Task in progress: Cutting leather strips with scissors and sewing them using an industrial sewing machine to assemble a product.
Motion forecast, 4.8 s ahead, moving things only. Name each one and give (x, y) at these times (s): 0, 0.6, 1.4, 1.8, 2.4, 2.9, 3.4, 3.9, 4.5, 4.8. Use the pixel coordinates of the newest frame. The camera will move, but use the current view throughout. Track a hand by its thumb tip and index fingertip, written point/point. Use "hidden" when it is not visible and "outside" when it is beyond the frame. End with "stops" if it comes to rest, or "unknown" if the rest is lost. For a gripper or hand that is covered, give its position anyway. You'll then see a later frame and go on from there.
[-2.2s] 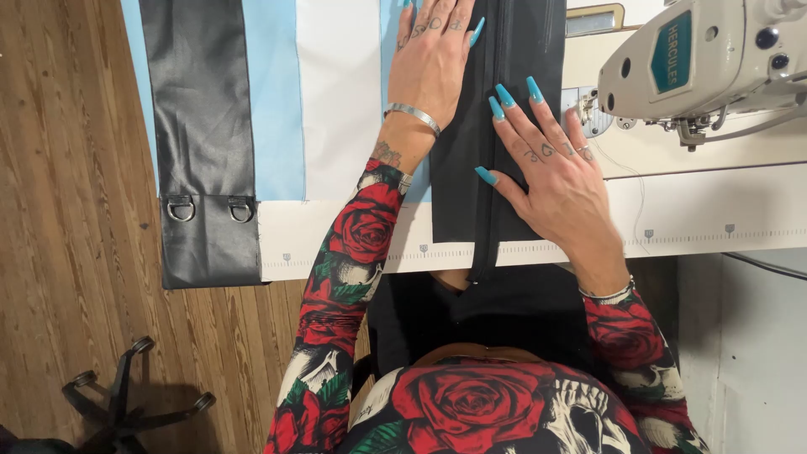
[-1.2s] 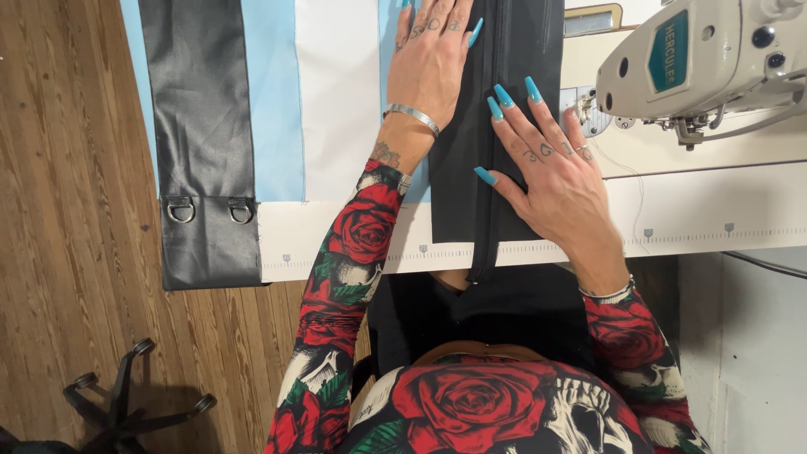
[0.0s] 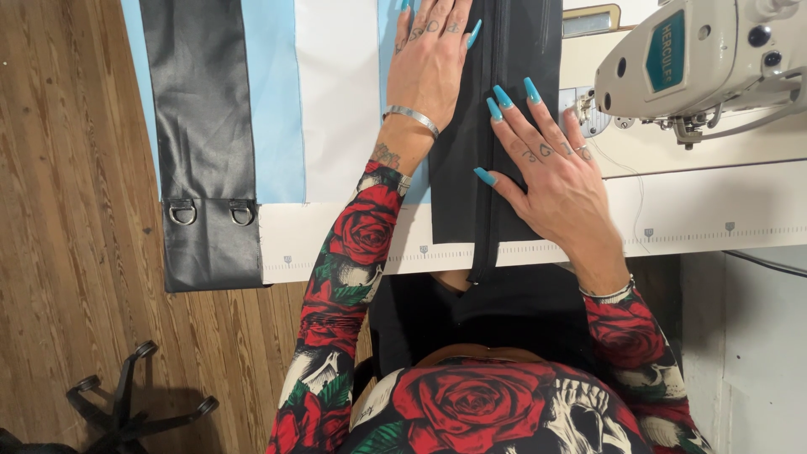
plain black leather strip: (517, 69) (517, 69) (517, 69) (521, 78) (456, 129) (460, 157) (466, 176) (482, 188) (528, 257) (527, 329)
black zipper: (488, 134) (488, 134) (400, 151) (342, 139) (318, 135) stops
left hand: (461, 37)/outside (466, 36)/outside (360, 20)/outside (340, 67)/(316, 10) (488, 222)/(478, 174) (479, 230)/(475, 177) (439, 190)/(422, 146) (446, 127)/(414, 111) (462, 230)/(458, 217) (459, 330)/(463, 303)
right hand: (485, 176)/(495, 119) (486, 176)/(496, 119) (497, 181)/(508, 126) (570, 208)/(588, 195) (456, 159)/(479, 93) (476, 241)/(515, 166) (496, 154)/(525, 111) (506, 157)/(517, 138) (595, 225)/(656, 170) (621, 256)/(610, 256)

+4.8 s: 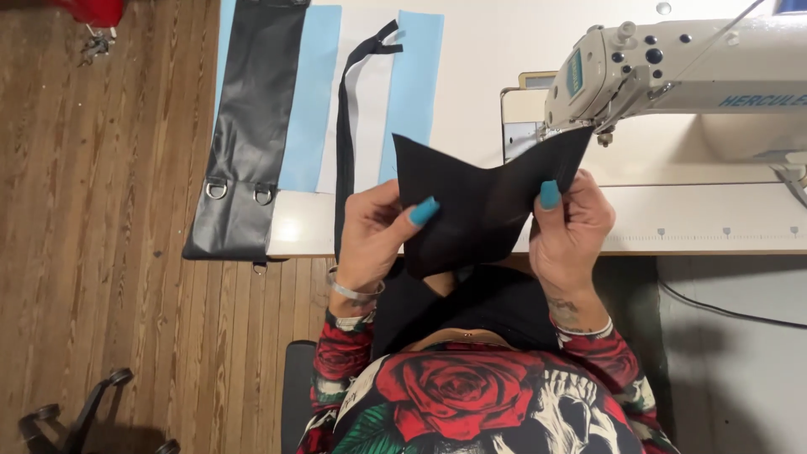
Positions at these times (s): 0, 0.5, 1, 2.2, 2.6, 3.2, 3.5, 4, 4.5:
plain black leather strip: (479, 208) (494, 211) (491, 219) (421, 216) (223, 264) (222, 344) (261, 311) (255, 310) (255, 345)
blue, white and black bag panel with D-rings: (296, 103) (296, 103) (296, 103) (296, 103) (296, 103) (296, 103) (296, 103) (296, 103) (256, 205)
left hand: (433, 206)/(437, 187) (504, 187)/(492, 172) (480, 201)/(457, 186) (366, 209)/(367, 209) (142, 325)/(112, 316) (206, 361)/(206, 356) (237, 317)/(234, 309) (243, 317)/(240, 302) (230, 343)/(218, 328)
right hand: (549, 186)/(544, 192) (522, 174)/(530, 158) (542, 262)/(498, 180) (452, 234)/(450, 210) (278, 273)/(274, 244) (253, 344)/(267, 348) (284, 298)/(298, 288) (271, 316)/(270, 311) (271, 349)/(282, 337)

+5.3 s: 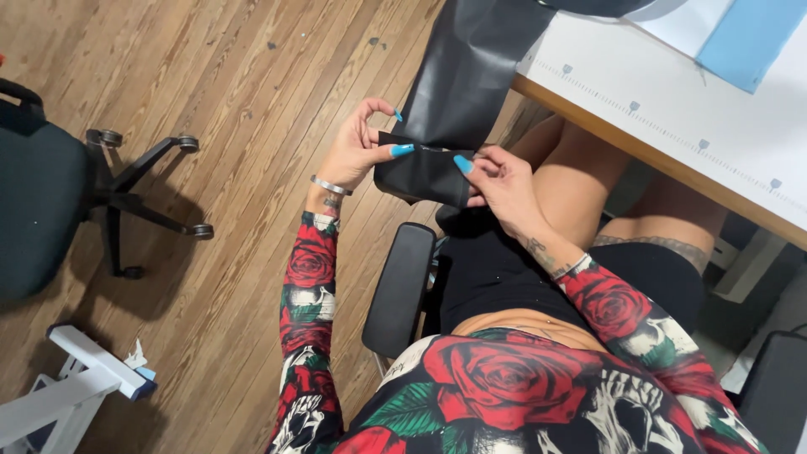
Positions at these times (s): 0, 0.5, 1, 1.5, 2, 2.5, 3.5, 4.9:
plain black leather strip: (426, 175) (423, 177) (426, 176) (430, 170) (430, 169) (435, 168) (439, 169) outside
blue, white and black bag panel with D-rings: (492, 38) (483, 49) (480, 52) (484, 49) (485, 49) (484, 47) (485, 45) outside
left hand: (402, 153)/(391, 111) (394, 149)/(382, 114) (401, 146)/(380, 111) (395, 144)/(385, 114) (388, 144)/(370, 115) (384, 147)/(368, 127) (393, 150)/(372, 127) unknown
right hand: (464, 165)/(470, 160) (473, 169)/(472, 167) (468, 169)/(474, 171) (475, 168)/(479, 166) (482, 169)/(482, 166) (485, 168)/(487, 163) (487, 168)/(493, 165) outside

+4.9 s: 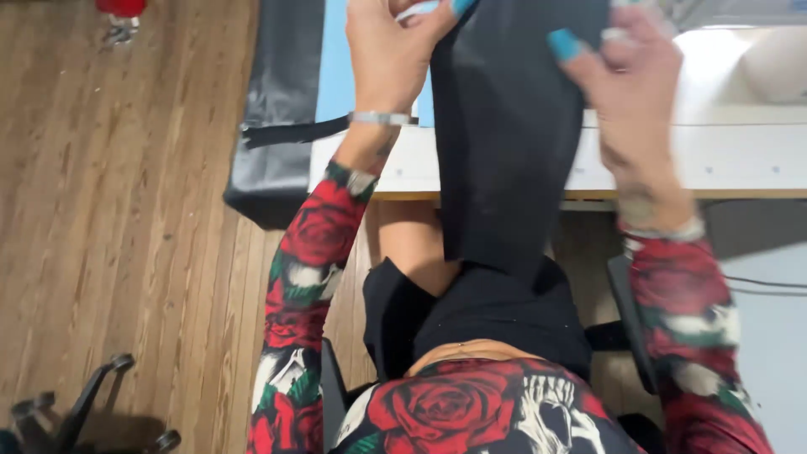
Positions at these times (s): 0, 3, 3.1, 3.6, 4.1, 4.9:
plain black leather strip: (507, 113) (517, 94) (517, 98) (516, 118) stops
black-handled scissors: hidden hidden hidden (528, 262) (526, 224) (524, 225)
right hand: (557, 37)/(590, 57) (766, 214)/(769, 221) (727, 240)/(732, 248) (520, 286)/(521, 306) (511, 252)/(517, 270) (506, 252)/(517, 270)

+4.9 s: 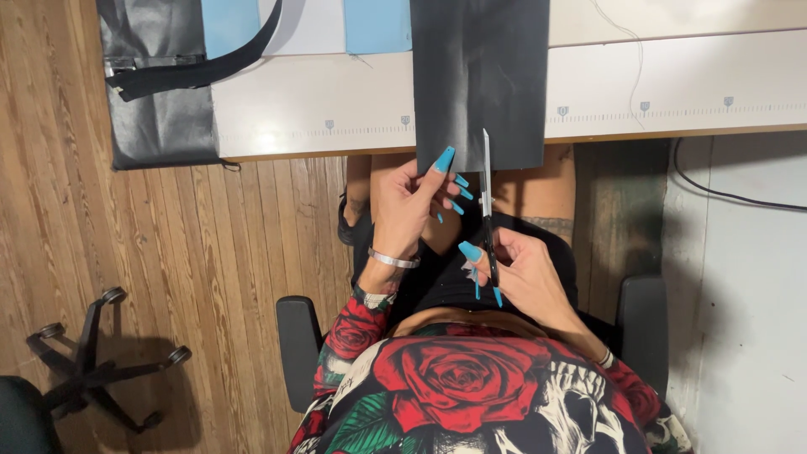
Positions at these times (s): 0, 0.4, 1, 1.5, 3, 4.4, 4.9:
plain black leather strip: (480, 57) (481, 59) (484, 61) (482, 62) (478, 78) (482, 78) (473, 92)
black-handled scissors: (487, 211) (486, 209) (487, 199) (485, 200) (480, 191) stops
left hand: (447, 162)/(454, 177) (447, 163)/(453, 177) (447, 170)/(453, 185) (444, 175)/(452, 191) (442, 204)/(451, 217) (443, 181)/(425, 201) (442, 188)/(417, 210)
right hand: (463, 247)/(476, 264) (462, 250)/(474, 269) (461, 236)/(474, 259) (461, 237)/(475, 260) (447, 224)/(464, 252) (452, 220)/(464, 245) (449, 227)/(465, 248)

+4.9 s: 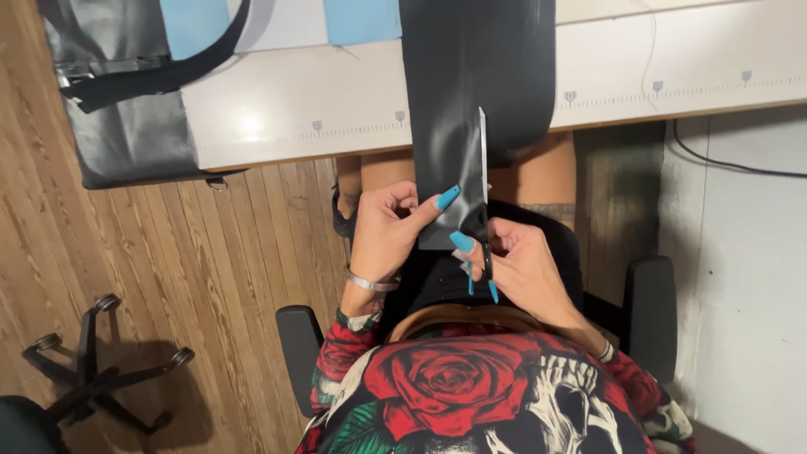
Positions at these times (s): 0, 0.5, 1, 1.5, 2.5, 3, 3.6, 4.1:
black-handled scissors: (485, 192) (483, 190) (487, 186) (485, 184) (485, 169) (485, 160) (487, 156) (489, 145)
left hand: (445, 197)/(421, 222) (443, 209)/(419, 231) (443, 221)/(415, 243) (445, 227)/(412, 248) (446, 238)/(410, 258) (441, 245)/(408, 263) (439, 254)/(412, 272) (442, 261)/(419, 278)
right hand: (456, 239)/(473, 259) (454, 236)/(469, 257) (454, 232)/(471, 256) (451, 228)/(468, 254) (452, 211)/(472, 241) (450, 202)/(471, 233) (450, 197)/(472, 228) (453, 188)/(476, 223)

